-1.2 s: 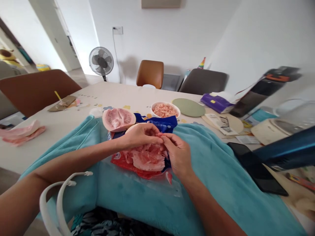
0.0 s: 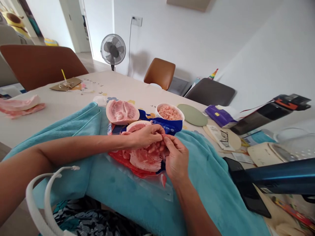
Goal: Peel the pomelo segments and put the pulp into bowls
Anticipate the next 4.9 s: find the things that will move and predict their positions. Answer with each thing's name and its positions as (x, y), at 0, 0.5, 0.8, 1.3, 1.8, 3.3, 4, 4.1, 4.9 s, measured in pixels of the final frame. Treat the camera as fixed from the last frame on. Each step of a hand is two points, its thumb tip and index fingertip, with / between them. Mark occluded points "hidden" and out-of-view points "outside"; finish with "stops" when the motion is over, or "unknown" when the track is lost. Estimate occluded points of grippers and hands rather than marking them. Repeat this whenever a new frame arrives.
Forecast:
small piece of pomelo pulp: (163, 136) (167, 136) (168, 136) (167, 136) (174, 135) (173, 141) (173, 136) (172, 136) (165, 137)
left hand: (161, 139)/(164, 138) (166, 136)/(165, 136) (165, 133)/(165, 134) (165, 133)/(165, 134) (160, 106)/(161, 106) (166, 127)/(166, 130) (172, 137)/(168, 138) (171, 136)/(167, 137) (162, 135)/(162, 137)
right hand: (164, 136)/(162, 137) (169, 136)/(167, 137) (172, 136)/(171, 138) (177, 135)/(175, 136) (187, 135)/(185, 135) (182, 140)/(181, 142) (177, 139)/(172, 137) (177, 137)/(170, 136) (167, 139)/(163, 137)

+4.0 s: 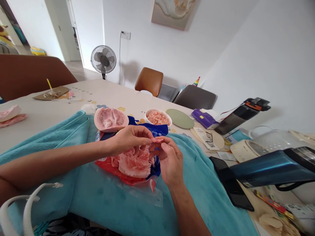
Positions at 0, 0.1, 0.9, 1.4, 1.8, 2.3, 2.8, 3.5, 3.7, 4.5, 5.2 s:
small piece of pomelo pulp: (157, 140) (157, 140) (151, 141) (152, 144) (153, 142) (152, 147) (151, 142) (150, 143) (150, 144) (151, 144) (147, 127)
left hand: (157, 140)/(153, 142) (156, 140)/(153, 141) (149, 139)/(149, 141) (152, 141)/(150, 142) (154, 143)/(153, 141) (154, 145)/(152, 144) (151, 141)/(150, 140) (152, 144)/(151, 141) (151, 146)/(151, 144) (149, 139)/(149, 141) (148, 123)/(150, 125)
right hand: (162, 142)/(157, 140) (161, 140)/(156, 140) (154, 143)/(150, 142) (153, 145)/(151, 146) (152, 144)/(149, 145) (152, 150)/(152, 150) (152, 142)/(151, 144) (150, 143)/(150, 145) (150, 144)/(151, 148) (153, 144)/(155, 150) (153, 146)/(152, 146)

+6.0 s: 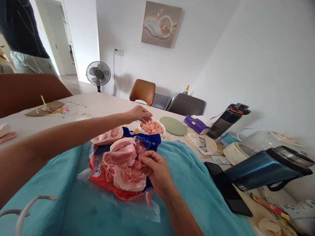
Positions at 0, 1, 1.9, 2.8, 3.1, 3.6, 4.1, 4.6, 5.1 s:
pink pomelo segment: (121, 150) (121, 150) (121, 150) (124, 147) (122, 148) (113, 136) (113, 137) (109, 135) (108, 135)
left hand: (155, 116)/(152, 119) (127, 126)/(143, 138) (122, 126)/(135, 134) (122, 161)/(128, 155) (122, 151)/(121, 152) (113, 132)/(123, 136) (113, 133)/(119, 133) (113, 131)/(116, 130) (110, 130)/(113, 128)
right hand: (142, 157)/(144, 158) (146, 154)/(145, 153) (149, 152)/(148, 154) (146, 152)/(145, 155) (145, 152)/(144, 156) (141, 157)/(141, 157) (141, 152)/(141, 158) (132, 153)/(127, 158) (130, 156)/(127, 157)

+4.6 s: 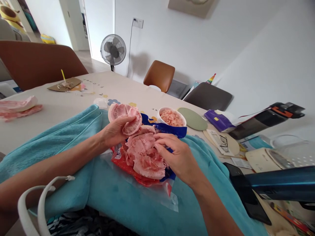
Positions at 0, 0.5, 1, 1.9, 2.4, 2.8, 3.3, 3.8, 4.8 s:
pink pomelo segment: (132, 122) (130, 121) (127, 117) (126, 116) (137, 122) (149, 143) (148, 148) (149, 149) (149, 139)
pomelo wedge with pale pith: (147, 130) (147, 130) (141, 129) (130, 134) (129, 132) stops
left hand: (136, 118)/(140, 117) (133, 116)/(136, 115) (129, 113)/(133, 112) (131, 112)/(133, 110) (139, 126)/(146, 118) (149, 150)/(157, 140) (146, 156)/(156, 147) (147, 156)/(157, 146) (151, 145)/(154, 134)
right hand: (157, 144)/(151, 149) (153, 147)/(149, 147) (148, 129)/(144, 124) (139, 129)/(134, 127) (145, 125)/(149, 119) (149, 143)/(150, 139) (149, 151)/(151, 148) (151, 151)/(151, 150) (153, 142)/(156, 134)

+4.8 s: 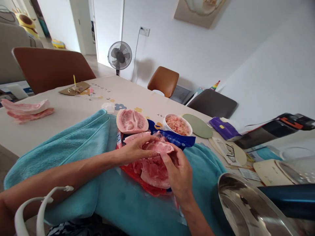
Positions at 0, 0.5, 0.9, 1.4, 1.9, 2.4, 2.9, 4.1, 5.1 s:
pink pomelo segment: (159, 147) (162, 150) (166, 147) (161, 152) (162, 155) (162, 154) (164, 156) (159, 151) (157, 148)
left hand: (160, 153)/(162, 142) (158, 141)/(160, 143) (161, 155)/(164, 137) (159, 161)/(164, 145) (164, 163)/(165, 153) (164, 159)/(166, 150) (169, 155)/(168, 152) (166, 151)/(164, 144) (167, 143)/(164, 145)
right hand: (162, 151)/(164, 142) (172, 148)/(167, 147) (176, 152)/(175, 149) (162, 164)/(164, 146) (161, 166)/(168, 157) (159, 163)/(168, 157) (162, 158)/(171, 160) (161, 160)/(170, 153) (161, 157)/(160, 161)

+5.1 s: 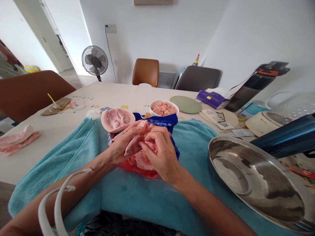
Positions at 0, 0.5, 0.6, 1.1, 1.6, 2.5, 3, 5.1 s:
pink pomelo segment: (138, 134) (137, 133) (138, 134) (146, 137) (148, 143) (140, 141) (140, 141) (138, 143)
left hand: (145, 127)/(145, 130) (144, 134)/(141, 123) (144, 135)/(140, 124) (147, 137)/(147, 132) (148, 134)/(157, 130) (147, 138)/(147, 131) (148, 142)/(150, 127) (145, 140)/(148, 133)
right hand: (144, 142)/(143, 145) (153, 134)/(154, 132) (151, 134)/(152, 135) (152, 136)/(151, 141) (159, 138)/(161, 146) (154, 138)/(151, 135) (151, 140)/(145, 134) unknown

